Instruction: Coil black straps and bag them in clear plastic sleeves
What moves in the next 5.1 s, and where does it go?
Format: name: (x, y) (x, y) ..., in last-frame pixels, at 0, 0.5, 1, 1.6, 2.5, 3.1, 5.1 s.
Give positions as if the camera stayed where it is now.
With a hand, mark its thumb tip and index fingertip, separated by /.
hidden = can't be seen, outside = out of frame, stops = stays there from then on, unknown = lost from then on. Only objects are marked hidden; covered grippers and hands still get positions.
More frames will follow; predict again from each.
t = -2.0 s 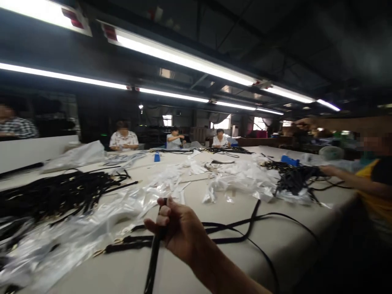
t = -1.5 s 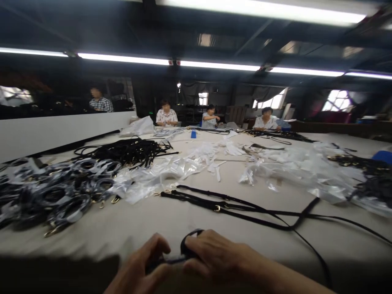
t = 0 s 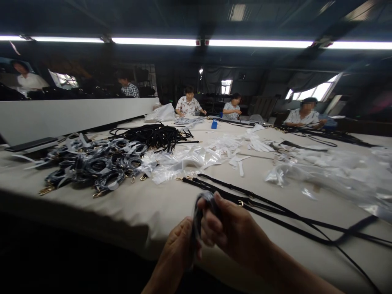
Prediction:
black strap in clear sleeve: (203, 214) (206, 217) (212, 228) (209, 199) (222, 253) (228, 243) hidden
left hand: (194, 221)/(202, 238) (198, 253)/(197, 249) (190, 236)/(198, 243) (209, 234)/(217, 251) (214, 246)/(208, 250) (223, 252)/(220, 238) unknown
right hand: (216, 192)/(201, 209) (201, 232)/(207, 233) (223, 206)/(219, 235) (204, 203)/(203, 202) (223, 243)/(235, 271) (223, 218)/(233, 248) (233, 163)/(231, 166)

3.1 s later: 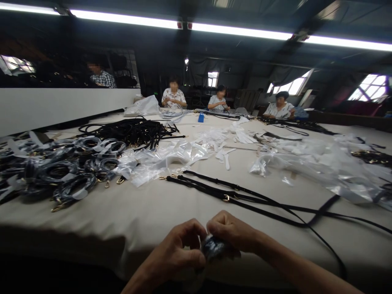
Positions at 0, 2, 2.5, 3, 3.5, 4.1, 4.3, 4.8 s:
black strap in clear sleeve: (213, 247) hidden hidden hidden hidden (191, 208) (194, 203) (187, 202)
white tie strip: hidden (222, 154) (222, 154) (220, 161) (220, 163) (185, 204) (189, 203) (193, 215)
right hand: (207, 222)/(219, 251) (219, 157)/(218, 161) (222, 160)/(216, 160) (221, 155)/(222, 159) (221, 165)/(219, 164) (190, 212)/(189, 210) (197, 206)/(202, 205) (198, 227)/(196, 227)

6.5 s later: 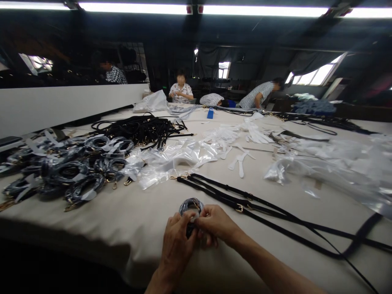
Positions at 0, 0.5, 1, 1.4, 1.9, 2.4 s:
white tie strip: (194, 217) (195, 218) (192, 216) (193, 214) (176, 205) (156, 195)
left hand: (192, 228)/(196, 216) (193, 227)/(197, 217) (191, 229)/(195, 224) (192, 231)/(199, 227) unknown
right hand: (192, 221)/(199, 221) (196, 221)/(200, 214) (194, 221)/(195, 224) (187, 202)/(192, 205) unknown

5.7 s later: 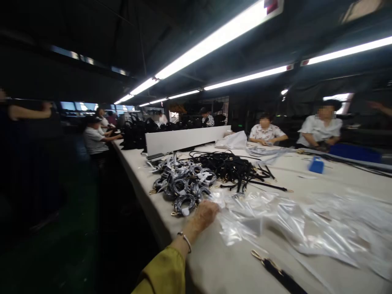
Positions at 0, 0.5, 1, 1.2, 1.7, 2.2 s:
clear plastic sleeve: (227, 211) (166, 272) outside outside outside outside
left hand: (215, 210)/(217, 213) (137, 253)/(140, 257) outside outside outside outside

